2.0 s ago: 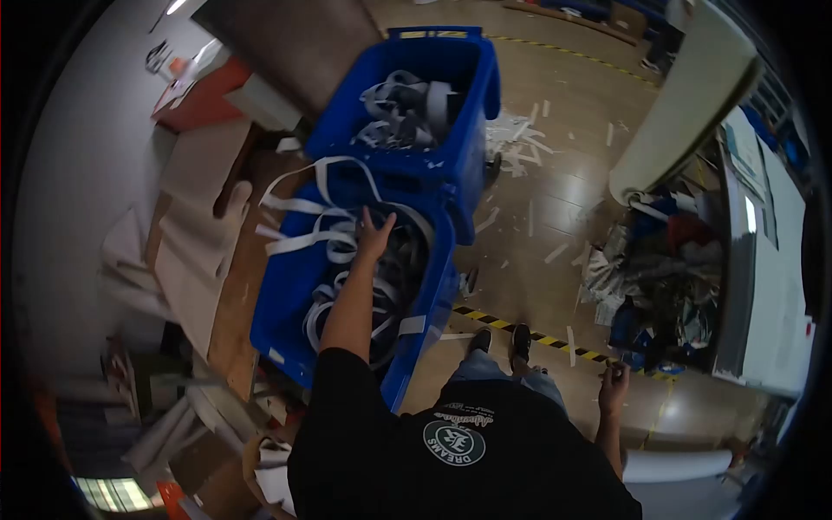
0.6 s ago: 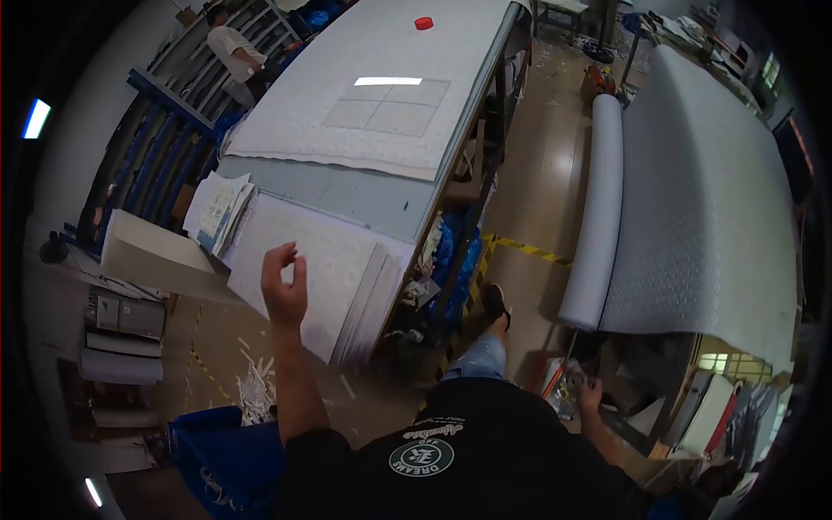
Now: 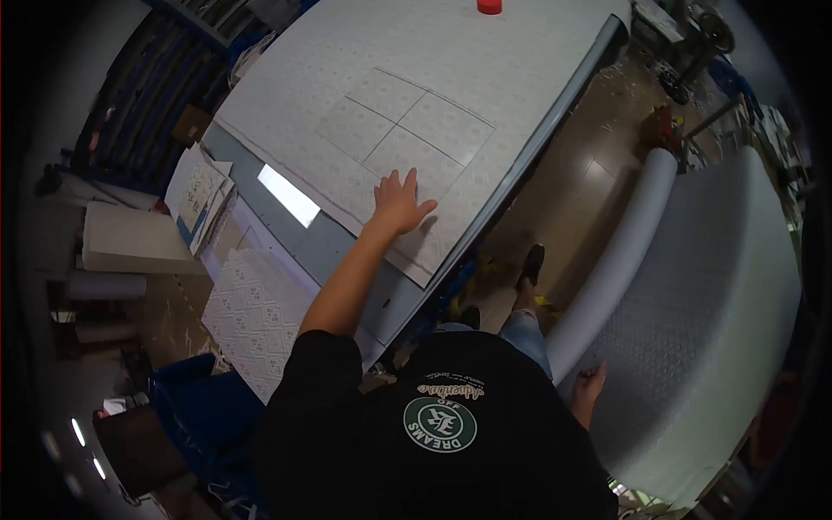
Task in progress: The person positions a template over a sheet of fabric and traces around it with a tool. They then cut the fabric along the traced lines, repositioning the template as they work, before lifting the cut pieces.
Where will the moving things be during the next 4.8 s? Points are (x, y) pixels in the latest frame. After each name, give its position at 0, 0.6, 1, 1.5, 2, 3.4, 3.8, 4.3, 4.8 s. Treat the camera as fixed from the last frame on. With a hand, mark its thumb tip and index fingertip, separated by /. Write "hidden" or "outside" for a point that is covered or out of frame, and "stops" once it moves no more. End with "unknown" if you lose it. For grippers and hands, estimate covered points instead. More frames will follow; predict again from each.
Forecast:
clear rectangular template with cross lines: (402, 125) (402, 154) (402, 162) stops
grey utility knife: (591, 373) (527, 99) (492, 146) (493, 145) (492, 147) (492, 147) (491, 148) (491, 148) (503, 139)
left hand: (434, 207)/(415, 174) (458, 231)/(422, 217) (463, 236)/(428, 221) (461, 241)/(431, 225) stops
right hand: (605, 363)/(597, 366) (527, 122)/(527, 116) (499, 181)/(491, 165) (500, 182)/(497, 163) stops

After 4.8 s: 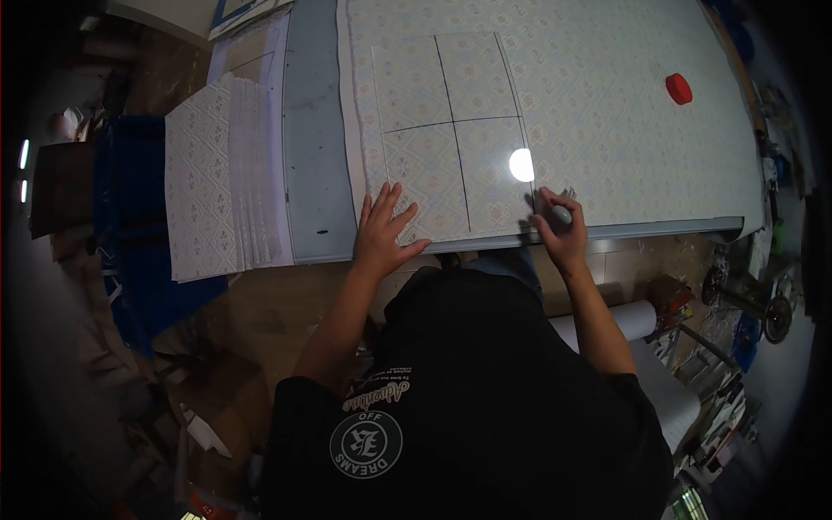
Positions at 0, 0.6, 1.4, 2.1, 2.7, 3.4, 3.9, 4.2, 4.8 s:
grey utility knife: (562, 205) (564, 233) (552, 236) (552, 224) (541, 155) (509, 37) (517, 27) (511, 21) (393, 28)
left hand: (426, 243)/(415, 208) (425, 239)/(418, 207) (509, 190)/(498, 127) (508, 192)/(498, 126) (485, 133)/(470, 78) (483, 138)/(473, 75) (467, 109)/(451, 59) (466, 110)/(430, 56) (465, 106)/(432, 53)
right hand: (533, 219)/(546, 208) (560, 235)/(567, 229) (550, 240)/(558, 235) (544, 221)/(554, 220) (534, 154)/(542, 150) (503, 40)/(511, 35) (513, 32)/(512, 25) (511, 27)/(509, 20) (398, 35)/(394, 27)

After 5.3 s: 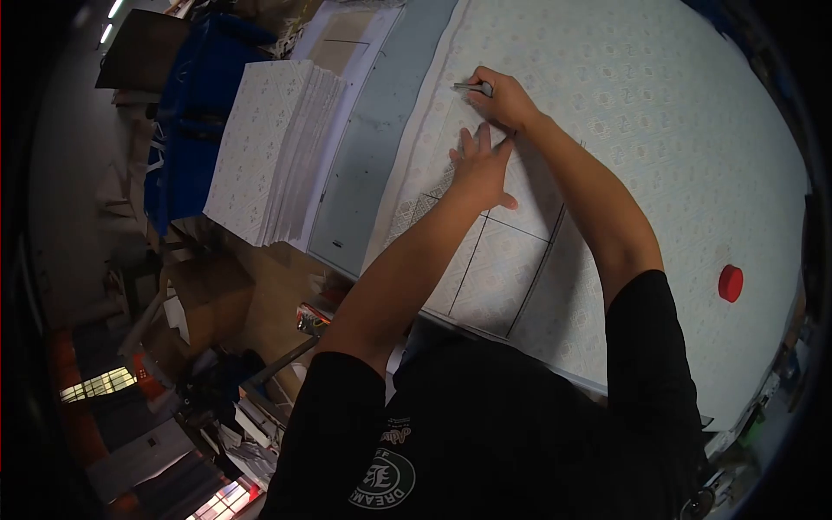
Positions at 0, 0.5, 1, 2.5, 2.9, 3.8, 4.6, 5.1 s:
grey utility knife: (474, 87) (521, 304) (516, 345) (415, 307) (396, 299) (387, 312) stops
left hand: (505, 206)/(505, 140) (456, 282)/(444, 231) (454, 292)/(443, 224) (411, 268)/(444, 227) (412, 260)/(445, 228) (414, 278)/(453, 240) (414, 273)/(449, 239) (418, 273)/(446, 242)
right hand: (471, 96)/(474, 87) (522, 313)/(523, 303) (523, 355)/(520, 349) (422, 315)/(422, 311) (401, 304)/(398, 300) (386, 311)/(388, 310) stops

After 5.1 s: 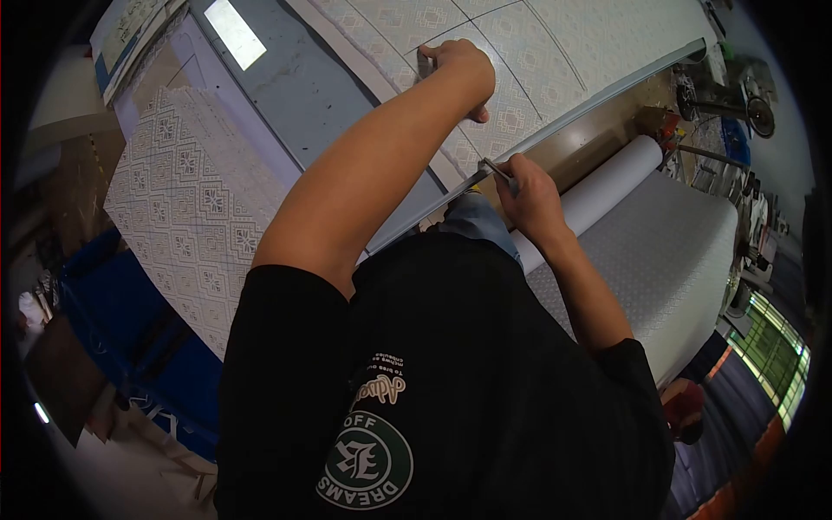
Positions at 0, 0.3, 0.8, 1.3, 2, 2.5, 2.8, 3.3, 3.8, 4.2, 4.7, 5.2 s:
clear rectangular template with cross lines: (472, 23) (472, 23) (472, 23) (472, 23) (472, 23) (472, 23) (468, 20) (495, 31) outside outside outside outside
grey utility knife: (502, 174) (475, 139) (444, 99) (388, 40) outside (481, 165) (590, 178) (642, 174) (662, 121) (656, 67) (635, 26) (637, 31)
left hand: (480, 120)/(461, 78) (472, 117)/(464, 72) (438, 53)/outside (415, 46)/(425, 14) (427, 49)/(431, 4) (431, 44)/outside (432, 63)/outside (486, 84)/(435, 24) (559, 33)/outside unknown
right hand: (498, 180)/(505, 172) (475, 147)/(481, 138) (442, 105)/(448, 97) (391, 50)/(397, 27) outside (474, 173)/(474, 156) (583, 182)/(589, 175) (637, 176)/(640, 170) (657, 126)/(658, 119) (649, 76)/(649, 64) (634, 52)/(627, 22) (639, 63)/(637, 43)

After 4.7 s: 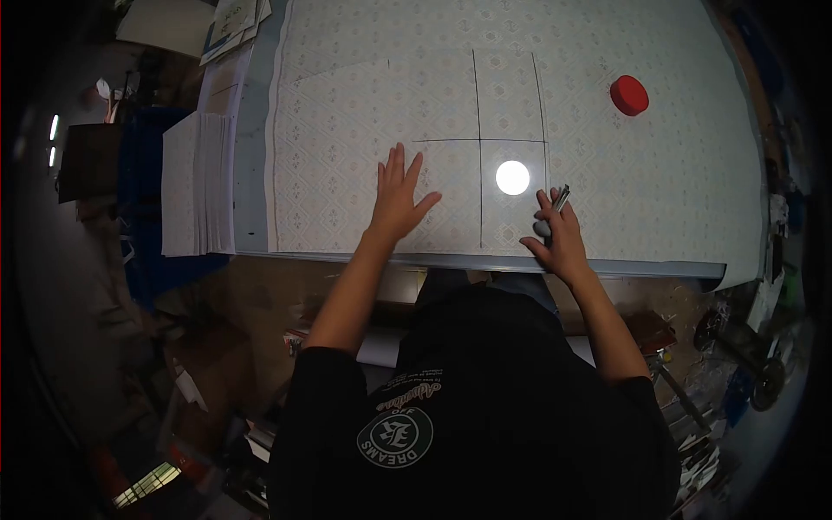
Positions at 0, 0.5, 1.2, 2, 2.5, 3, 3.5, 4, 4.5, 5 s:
grey utility knife: (555, 207) (550, 214) (551, 216) (551, 216) (552, 214) (552, 215) (551, 215) (551, 213) (551, 213) (574, 221)
left hand: (439, 198)/(422, 153) (439, 253)/(427, 195) (440, 251)/(426, 197) stops
right hand: (527, 237)/(538, 198) (523, 252)/(537, 228) (522, 250)/(536, 207) (522, 249)/(536, 204) (521, 251)/(537, 225) (521, 249)/(537, 203) (521, 250)/(537, 226) (522, 250)/(537, 225) (522, 251)/(537, 226) (542, 234)/(560, 210)

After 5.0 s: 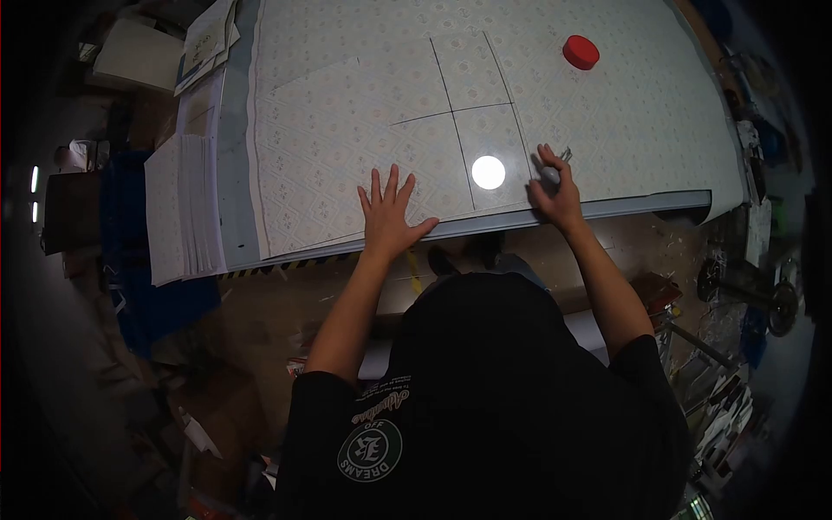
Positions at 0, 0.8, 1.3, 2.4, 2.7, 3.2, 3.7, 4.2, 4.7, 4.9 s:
grey utility knife: (556, 165) (569, 199) (560, 211) (540, 157) (533, 128) (499, 38) (501, 36) (496, 20) (383, 39) (384, 41)
left hand: (435, 222)/(411, 177) (435, 222)/(411, 177) (499, 162)/(489, 118) (509, 168)/(500, 106) (487, 122)/(472, 72) (484, 121)/(466, 65) (477, 116)/(465, 67) (467, 102)/(438, 53) stops
right hand: (529, 184)/(541, 158) (566, 197)/(570, 194) (554, 212)/(560, 204) (535, 159)/(541, 157) (528, 130)/(534, 125) (493, 40)/(500, 36) (496, 37)/(501, 33) (494, 28)/(493, 22) (385, 44)/(381, 38) (384, 47)/(382, 41)

